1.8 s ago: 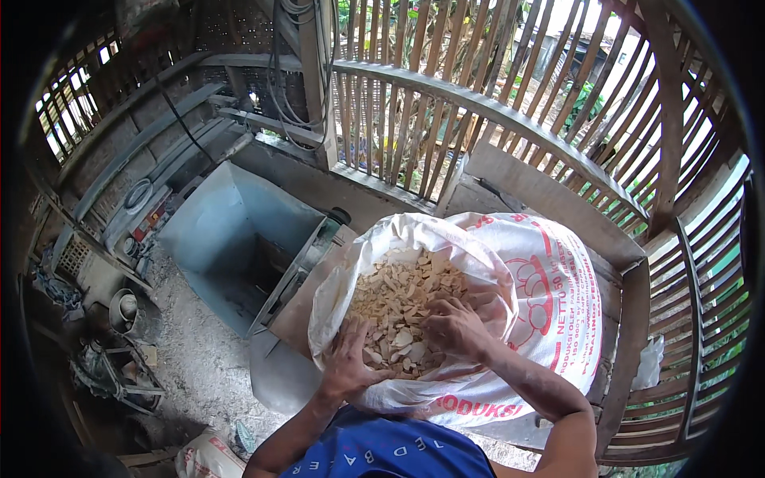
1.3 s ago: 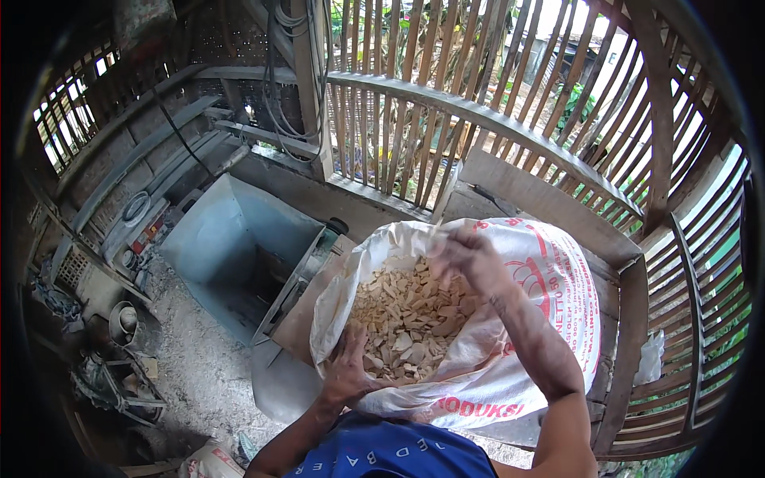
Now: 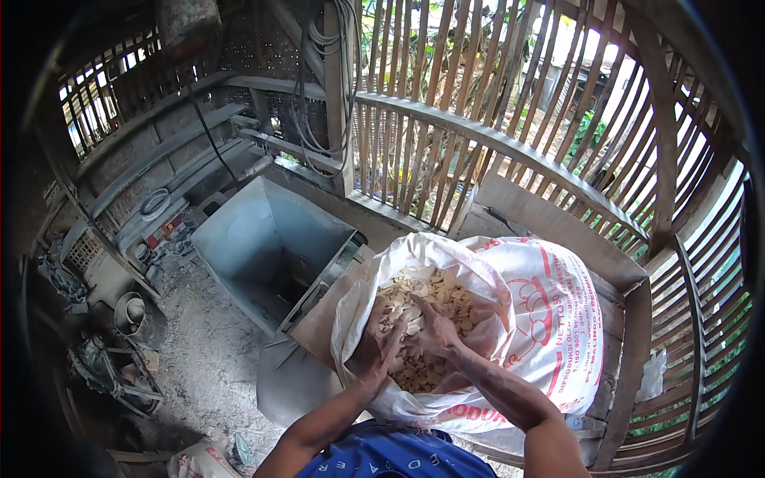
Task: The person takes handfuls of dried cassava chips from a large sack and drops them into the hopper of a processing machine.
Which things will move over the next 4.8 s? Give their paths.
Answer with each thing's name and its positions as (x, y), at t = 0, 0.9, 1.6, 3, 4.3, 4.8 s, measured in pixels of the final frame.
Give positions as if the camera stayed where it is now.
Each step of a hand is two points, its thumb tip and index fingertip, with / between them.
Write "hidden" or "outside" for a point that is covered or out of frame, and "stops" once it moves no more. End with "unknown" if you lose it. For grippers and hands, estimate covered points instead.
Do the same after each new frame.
handful of dried cassava chips: (402, 320) (424, 294) (272, 220) hidden hidden hidden
left hand: (410, 325)/(384, 303) (416, 287)/(417, 279) (253, 195)/(257, 192) (259, 232)/(258, 231) (388, 312)/(360, 299) (382, 302)/(368, 294)
right hand: (403, 344)/(412, 296) (436, 281)/(426, 276) (276, 189)/(269, 192) (262, 235)/(276, 227) (384, 308)/(395, 287) (380, 304)/(387, 289)

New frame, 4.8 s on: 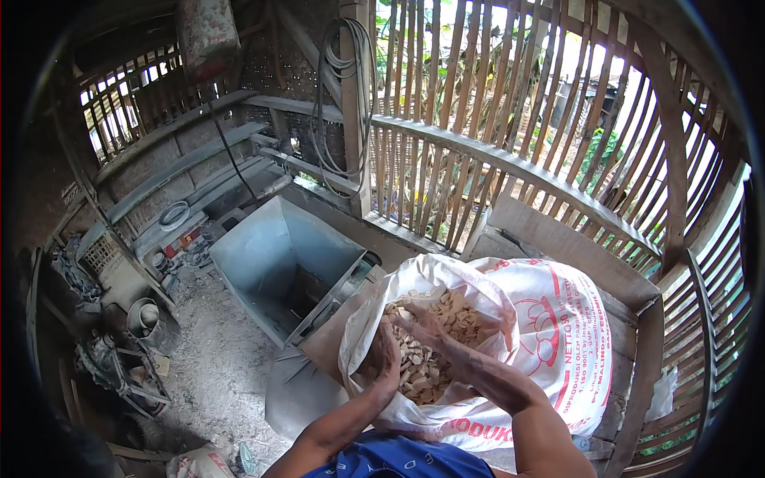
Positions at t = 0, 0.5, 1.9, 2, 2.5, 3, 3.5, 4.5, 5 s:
handful of dried cassava chips: (409, 344) (426, 320) (286, 251) (286, 254) (289, 254) (298, 265) hidden hidden hidden
left hand: (393, 320)/(380, 312) (411, 309)/(413, 300) (274, 242)/(273, 240) (274, 250)/(273, 246) (277, 257)/(276, 250) (283, 267)/(280, 256) (312, 337)/(305, 325) (390, 411)/(388, 358) (404, 397)/(380, 339)
right hand: (392, 322)/(399, 308) (422, 310)/(422, 302) (292, 263)/(291, 239) (293, 266)/(291, 240) (301, 265)/(293, 246) (301, 269)/(299, 245) (409, 326)/(415, 305) (437, 413)/(429, 354) (424, 385)/(434, 332)

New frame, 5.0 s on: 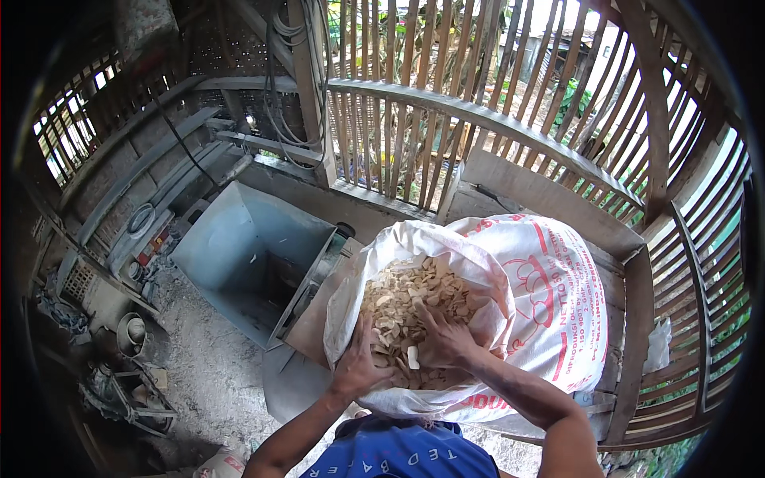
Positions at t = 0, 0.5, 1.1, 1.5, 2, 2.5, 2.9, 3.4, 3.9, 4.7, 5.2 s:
handful of dried cassava chips: hidden (394, 321) (395, 292) (412, 291) (370, 208) (243, 216) (253, 217) (264, 216) (244, 228) (251, 237) hidden
left hand: (400, 374)/(365, 317) (407, 349)/(368, 300) (388, 298)/(381, 288) (407, 293)/(403, 280) (378, 215)/(366, 193) (227, 205)/(225, 197) (254, 211)/(242, 209) (259, 217)/(244, 217) (243, 239)/(227, 233) (241, 248)/(239, 237) (259, 263)/(246, 252)
right hand: (418, 358)/(420, 302) (415, 331)/(415, 284) (393, 295)/(402, 286) (414, 294)/(419, 278) (385, 213)/(390, 189) (240, 218)/(243, 201) (256, 239)/(250, 216) (264, 227)/(263, 204) (259, 231)/(258, 212) (264, 231)/(257, 219) (297, 234)/(276, 223)

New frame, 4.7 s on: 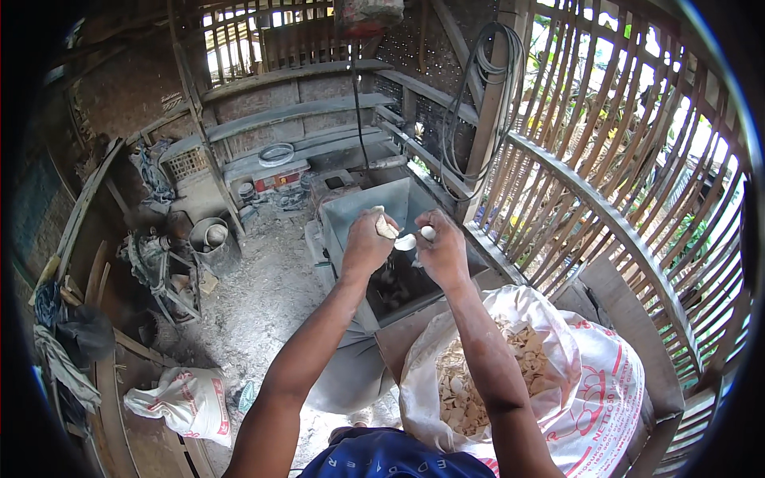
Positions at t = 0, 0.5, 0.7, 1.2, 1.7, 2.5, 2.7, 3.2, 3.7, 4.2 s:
handful of dried cassava chips: hidden hidden hidden hidden hidden hidden hidden (474, 380) (475, 371) (506, 362)
left hand: (388, 236)/(392, 227) (397, 257)/(390, 242) (411, 250)/(413, 242) (477, 335)/(463, 309) (475, 350)/(471, 327) (466, 407)/(463, 351) (466, 406)/(456, 345) (470, 411)/(458, 347) (489, 375)/(475, 350) (511, 375)/(510, 348)
right hand: (420, 235)/(420, 222) (451, 254)/(440, 235) (508, 320)/(500, 310) (482, 332)/(493, 321) (515, 334)/(531, 320) (494, 347)/(519, 337) (490, 350)/(516, 339) (481, 362)/(487, 351) (482, 355)/(476, 351) (516, 355)/(511, 346)

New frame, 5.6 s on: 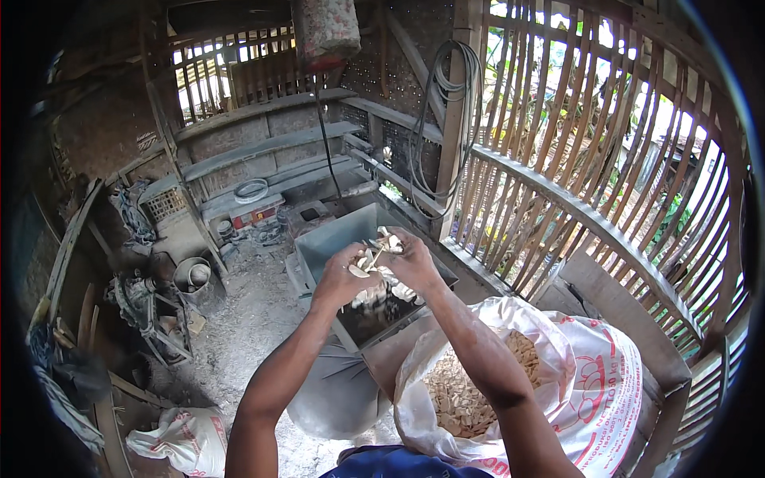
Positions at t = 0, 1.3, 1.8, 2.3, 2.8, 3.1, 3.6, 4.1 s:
handful of dried cassava chips: (378, 257) (374, 260) (369, 261) (369, 257) (372, 266) (371, 289) hidden hidden
left hand: (381, 276)/(374, 260) (371, 267)/(365, 255) (362, 269)/(357, 256) (367, 263)/(361, 255) (362, 264)/(363, 258) (367, 272)/(368, 267) (365, 272)/(374, 252) (466, 369)/(474, 351)
right hand: (376, 258)/(380, 236) (384, 268)/(384, 238) (371, 268)/(375, 244) (373, 263)/(379, 248) (386, 275)/(377, 250) (402, 277)/(387, 259) (510, 363)/(511, 361) (507, 342)/(512, 338)

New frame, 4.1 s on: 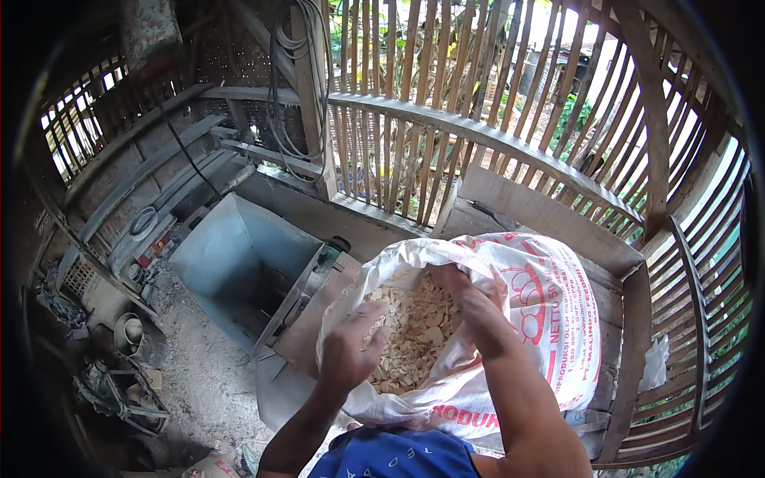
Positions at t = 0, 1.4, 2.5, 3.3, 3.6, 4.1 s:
handful of dried cassava chips: hidden hidden (399, 325) (417, 312) (395, 263) (252, 224)
left hand: (383, 331)/(384, 309) (422, 384)/(389, 332) (388, 322)/(376, 305) (412, 321)/(405, 298) (391, 281)/(375, 256) (228, 215)/(227, 206)
right hand: (432, 279)/(436, 274) (438, 313)/(433, 318) (398, 316)/(404, 301) (427, 313)/(436, 293) (406, 272)/(418, 245) (246, 212)/(252, 200)

